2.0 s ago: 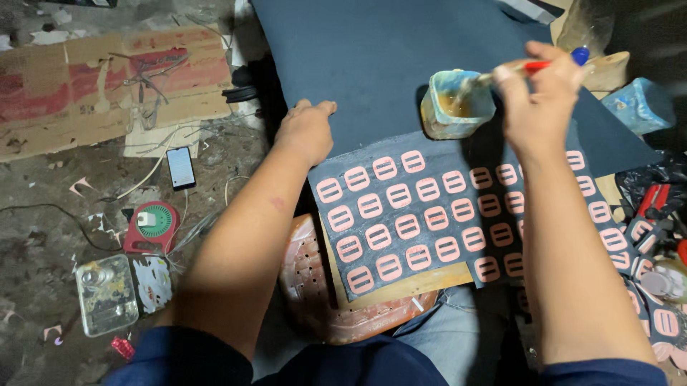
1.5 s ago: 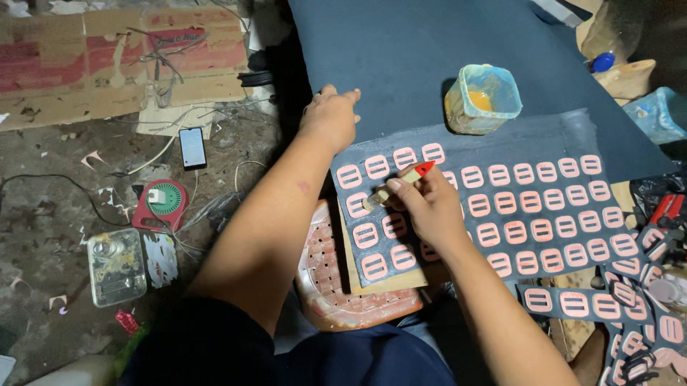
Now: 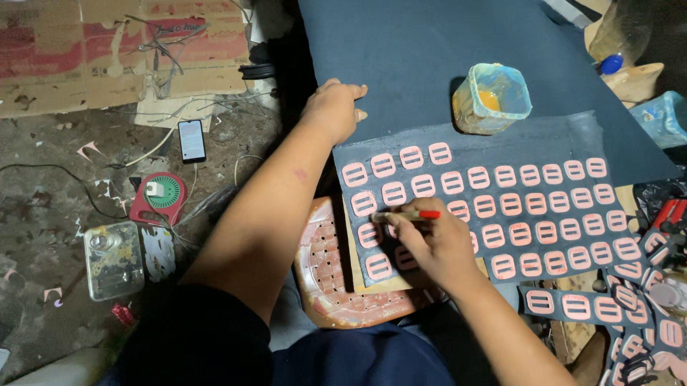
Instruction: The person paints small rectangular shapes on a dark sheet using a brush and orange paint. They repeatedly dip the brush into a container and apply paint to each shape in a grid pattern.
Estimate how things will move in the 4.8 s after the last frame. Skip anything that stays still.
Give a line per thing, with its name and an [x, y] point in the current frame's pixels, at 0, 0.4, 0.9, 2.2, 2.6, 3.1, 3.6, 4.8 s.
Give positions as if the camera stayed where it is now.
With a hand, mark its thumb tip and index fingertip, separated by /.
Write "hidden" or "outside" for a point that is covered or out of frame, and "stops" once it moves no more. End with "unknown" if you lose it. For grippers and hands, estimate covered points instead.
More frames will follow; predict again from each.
small paintbrush with red-tipped handle: [406, 216] [408, 212] [382, 215] [377, 166] [368, 163] [397, 196] [396, 212] [395, 209]
right hand: [396, 224]/[403, 212] [397, 218]/[403, 211] [374, 220]/[382, 213] [374, 183]/[367, 168] [364, 182]/[362, 160] [392, 208]/[388, 199] [386, 217]/[389, 212] [384, 214]/[383, 206]

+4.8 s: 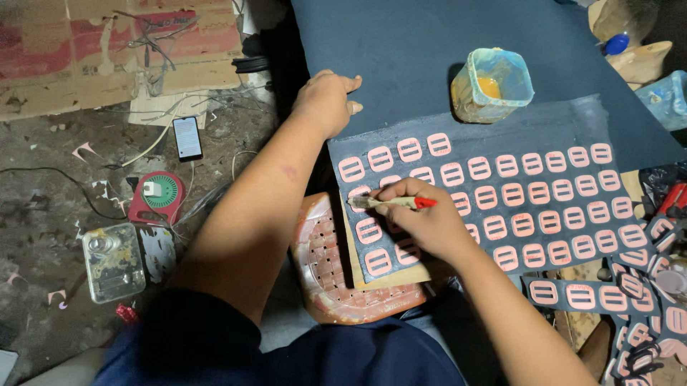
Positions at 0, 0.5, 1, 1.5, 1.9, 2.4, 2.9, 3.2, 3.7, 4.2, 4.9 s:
small paintbrush with red-tipped handle: [394, 203] [386, 220] [380, 184] [403, 187] [379, 223] [402, 214] [382, 212] [400, 212] [409, 206] [423, 201] [534, 119]
left hand: [357, 110]/[359, 79] [356, 110]/[358, 80] [357, 109]/[359, 78] [357, 109]/[358, 79] [359, 109]/[360, 77] [357, 109]/[359, 77] [357, 108]/[360, 78] [359, 107]/[360, 78] [326, 185]/[314, 166] [362, 220]/[365, 201] [345, 219]/[357, 213]
right hand: [383, 208]/[382, 200] [378, 225]/[379, 216] [368, 187]/[378, 181] [391, 188]/[401, 184] [366, 230]/[375, 221] [391, 220]/[398, 212] [376, 212]/[378, 205] [391, 210]/[397, 205] [397, 206]/[406, 199] [408, 199]/[415, 190] [520, 109]/[525, 113]

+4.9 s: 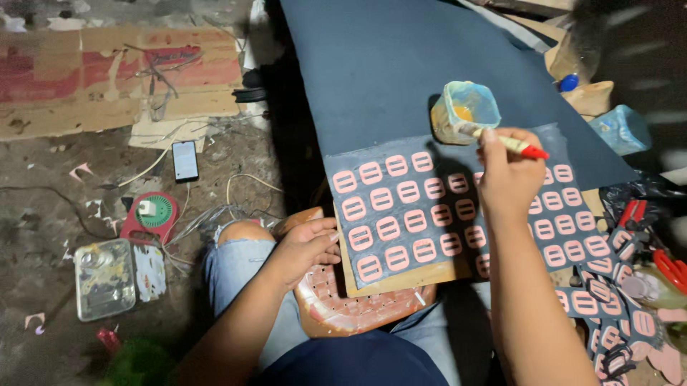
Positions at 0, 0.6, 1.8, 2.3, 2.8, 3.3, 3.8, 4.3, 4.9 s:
small paintbrush with red-tipped handle: [502, 140] [538, 109] [391, 157] [421, 182] [375, 180] [418, 202] [419, 191] [404, 180] [416, 191]
right hand: [490, 132]/[495, 135] [531, 91]/[527, 108] [377, 161]/[387, 160] [401, 186]/[413, 188] [363, 187]/[373, 181] [402, 204]/[405, 199] [401, 191]/[405, 189] [387, 186]/[388, 188] [399, 195]/[405, 191]

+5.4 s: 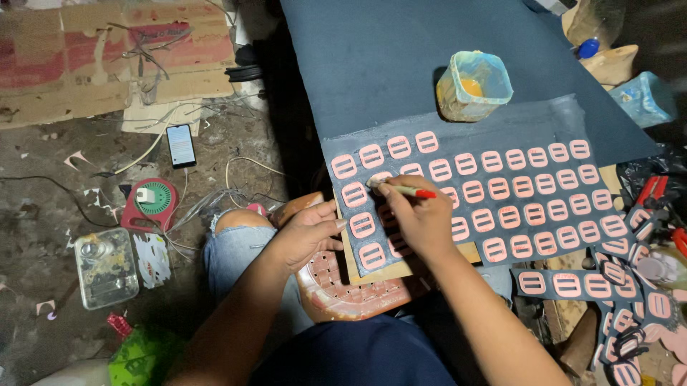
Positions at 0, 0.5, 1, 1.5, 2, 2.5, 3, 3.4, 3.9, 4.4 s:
small paintbrush with red-tipped handle: [401, 190] [426, 148] [372, 166] [432, 170] [411, 201] [402, 206] [403, 185] [418, 157] [426, 178] [422, 188]
right hand: [389, 188]/[393, 183] [409, 150]/[416, 153] [364, 177]/[369, 166] [416, 175]/[418, 165] [394, 203]/[400, 196] [387, 207]/[389, 198] [399, 190]/[400, 179] [402, 163]/[404, 161] [408, 181]/[411, 181] [402, 190]/[409, 191]

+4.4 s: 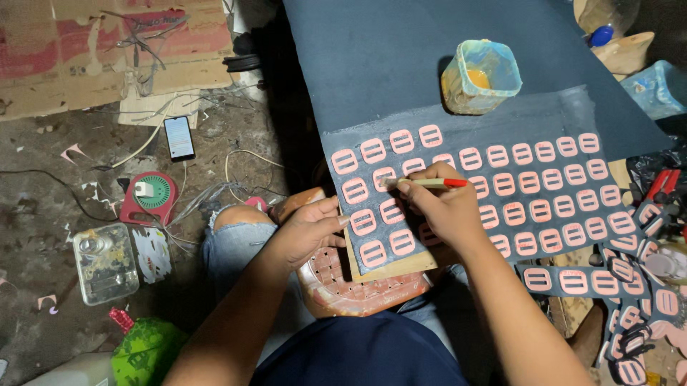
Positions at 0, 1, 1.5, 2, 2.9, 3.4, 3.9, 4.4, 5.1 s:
small paintbrush with red-tipped handle: [425, 183] [417, 167] [436, 180] [446, 183] [505, 67] [504, 133] [441, 158] [429, 127] [458, 160]
left hand: [345, 219]/[359, 201] [345, 218]/[360, 200] [345, 217]/[359, 200] [332, 219]/[344, 200] [369, 100]/[358, 60] [375, 89]/[368, 57] [377, 82]/[373, 53] stops
right hand: [405, 185]/[412, 186] [398, 166]/[397, 171] [418, 182]/[419, 183] [441, 179]/[432, 178] [497, 74]/[506, 62] [535, 119]/[519, 126] [433, 158]/[445, 156] [418, 128]/[434, 118] [450, 158]/[460, 154]

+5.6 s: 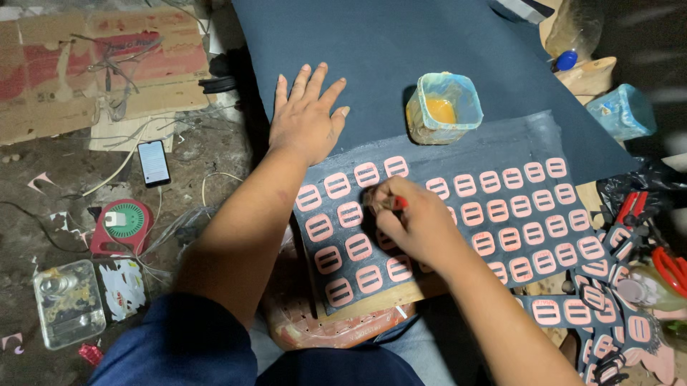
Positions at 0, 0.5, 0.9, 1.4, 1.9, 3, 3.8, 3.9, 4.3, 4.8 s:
small paintbrush with red-tipped handle: [389, 202] [412, 242] [448, 205] [459, 90] [408, 181] [421, 216] [406, 220] [405, 214] [438, 189] [398, 170]
right hand: [379, 215]/[384, 202] [409, 249]/[405, 246] [433, 210]/[439, 201] [442, 99]/[465, 87] [399, 188]/[402, 176] [404, 221]/[411, 217] [394, 215]/[400, 214] [397, 209]/[403, 210] [423, 185]/[426, 192] [384, 169]/[392, 176]

